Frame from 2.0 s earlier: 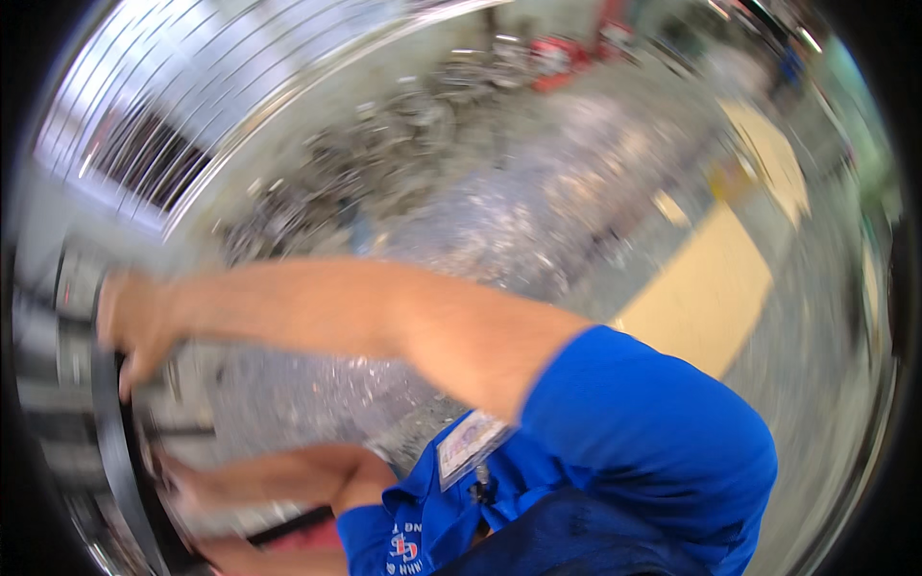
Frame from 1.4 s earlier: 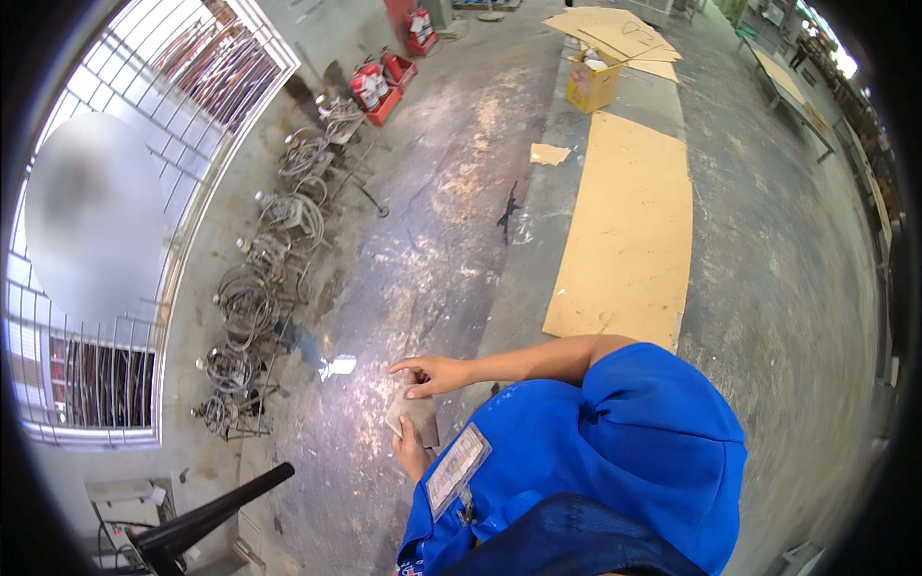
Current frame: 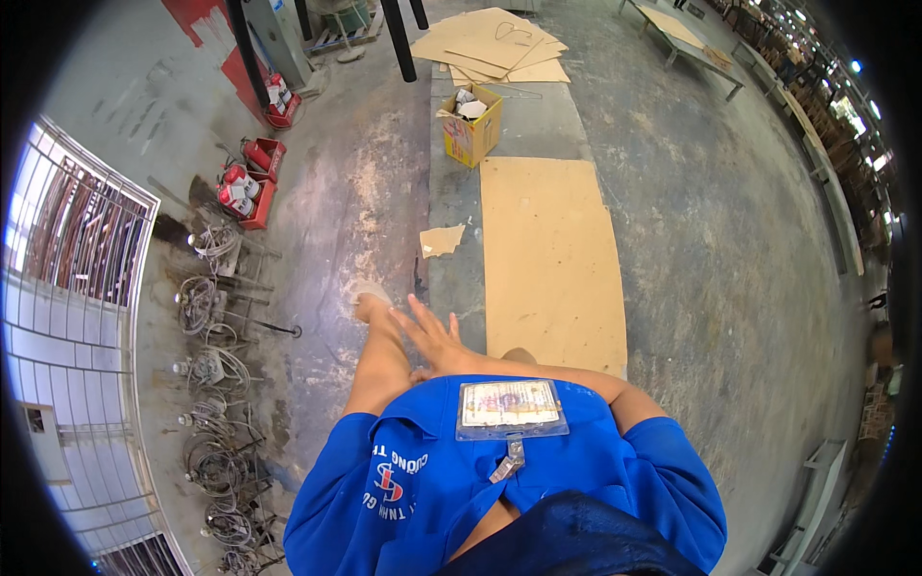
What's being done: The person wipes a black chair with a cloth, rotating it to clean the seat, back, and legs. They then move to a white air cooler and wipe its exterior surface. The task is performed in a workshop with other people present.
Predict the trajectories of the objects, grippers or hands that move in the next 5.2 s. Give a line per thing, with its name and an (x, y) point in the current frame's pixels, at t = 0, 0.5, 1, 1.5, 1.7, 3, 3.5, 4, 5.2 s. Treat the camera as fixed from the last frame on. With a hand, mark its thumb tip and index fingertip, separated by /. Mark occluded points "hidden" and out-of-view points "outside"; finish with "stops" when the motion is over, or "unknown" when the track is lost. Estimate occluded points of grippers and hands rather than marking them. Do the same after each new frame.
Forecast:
pale wiping cloth: (367, 297) (396, 228) (501, 129) (559, 72) (583, 61) (545, 62) (531, 67) stops
left hand: (366, 294)/(368, 292) (400, 224)/(400, 226) (495, 123)/(495, 126) (561, 64)/(561, 66) (579, 56)/(580, 52) (544, 60)/(546, 58) (561, 78)/(557, 74) (551, 96)/(548, 97) (580, 84)/(579, 86)
right hand: (419, 373)/(395, 312) (454, 268)/(438, 203) (534, 132)/(546, 113) (569, 77)/(572, 82) (591, 69)/(592, 74) (596, 83)/(598, 86) (608, 83)/(609, 87) (597, 106)/(598, 109) (639, 35)/(633, 34)

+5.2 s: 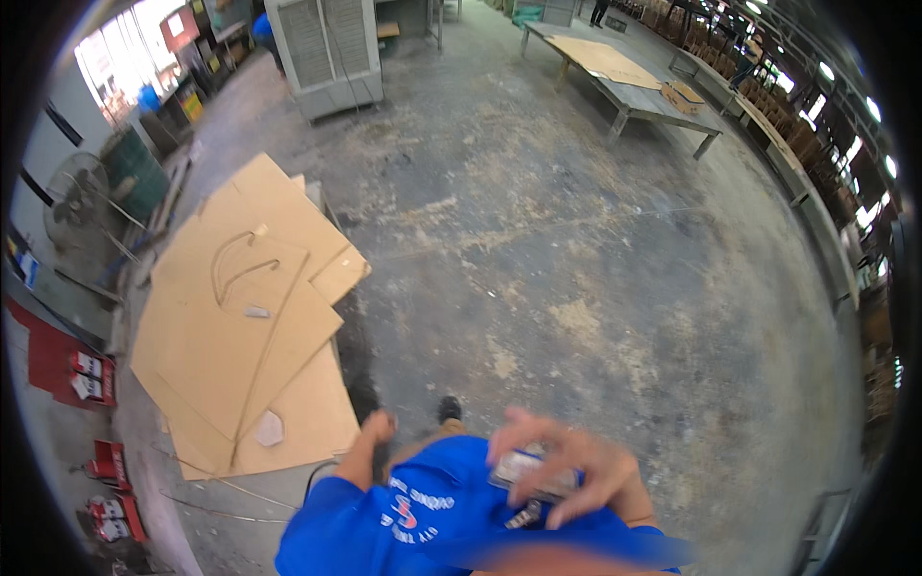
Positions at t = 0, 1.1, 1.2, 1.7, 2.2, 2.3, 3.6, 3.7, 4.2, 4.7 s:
white air cooler: (329, 52) (329, 52) (329, 52) (329, 52) (329, 52) (329, 52) (315, 30) (312, 30) (304, 38) (304, 37)
left hand: (396, 420)/(396, 418) (343, 215)/(341, 221) (334, 186)/(333, 191) (319, 92)/(318, 94) (262, 58)/(257, 62) (267, 42)/(261, 44) (259, 18)/(265, 17) (258, 18)/(264, 17) (267, 15)/(272, 15) (297, 4)/(301, 6)
right hand: (553, 518)/(521, 482) (398, 70)/(396, 74) (396, 66)/(395, 69) (404, 23)/(405, 24) outside/(392, 0) outside (331, 20)/(340, 24) (321, 25)/(330, 29) (275, 52)/(283, 56) (247, 59)/(252, 63)

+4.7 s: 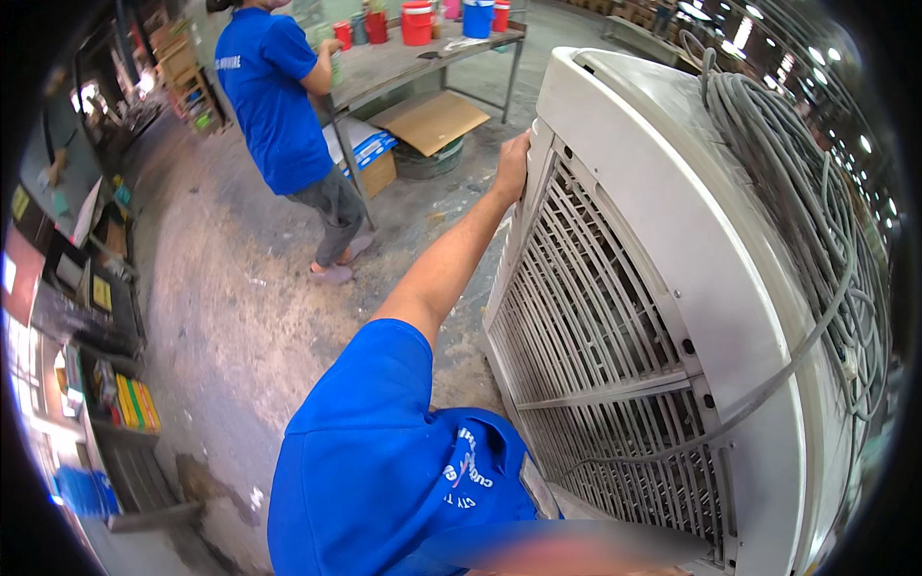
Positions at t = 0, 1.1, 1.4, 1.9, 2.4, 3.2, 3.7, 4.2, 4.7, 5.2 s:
white air cooler: (663, 317) (643, 423) (653, 428) (592, 447) (585, 449) (501, 438) stops
coiled grey power cable with plug: (800, 216) (800, 216) (800, 216) (816, 259) (826, 265) (507, 536) (323, 474) (287, 498) (301, 559) outside
left hand: (524, 133)/(539, 143) (613, 130)/(617, 129) (646, 51)/(643, 45) (755, 213)/(814, 216) (766, 223)/(824, 231) unknown
right hand: (701, 504)/(700, 495) outside (481, 571)/outside (376, 481)/(412, 549) (366, 478)/(405, 547) (249, 538)/(330, 520) (219, 522)/(242, 526) (258, 565)/outside outside outside

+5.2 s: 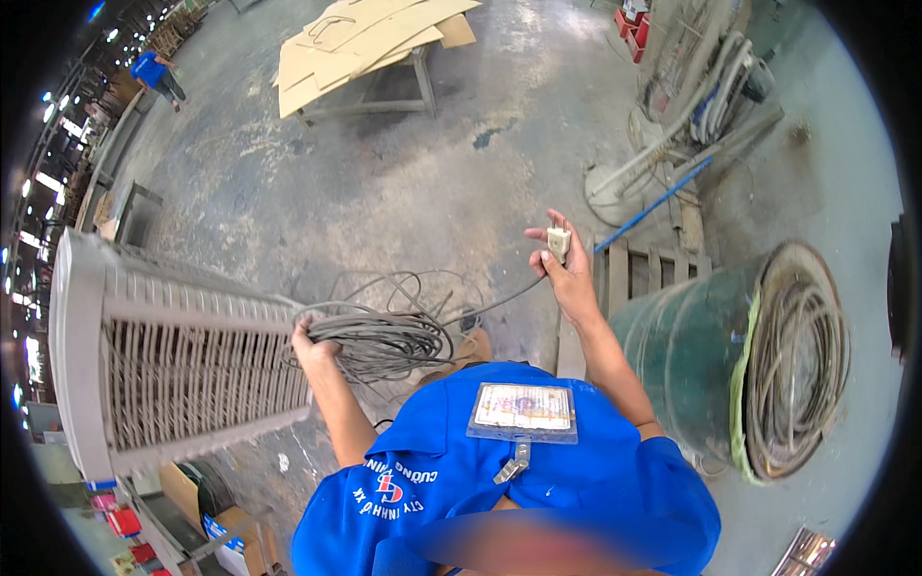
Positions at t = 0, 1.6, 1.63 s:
coiled grey power cable with plug: (382, 340) (478, 34) (483, 30)
left hand: (305, 316)/(312, 314) (452, 15)/(454, 20) (457, 10)/(458, 16)
right hand: (543, 252)/(550, 212) outside outside

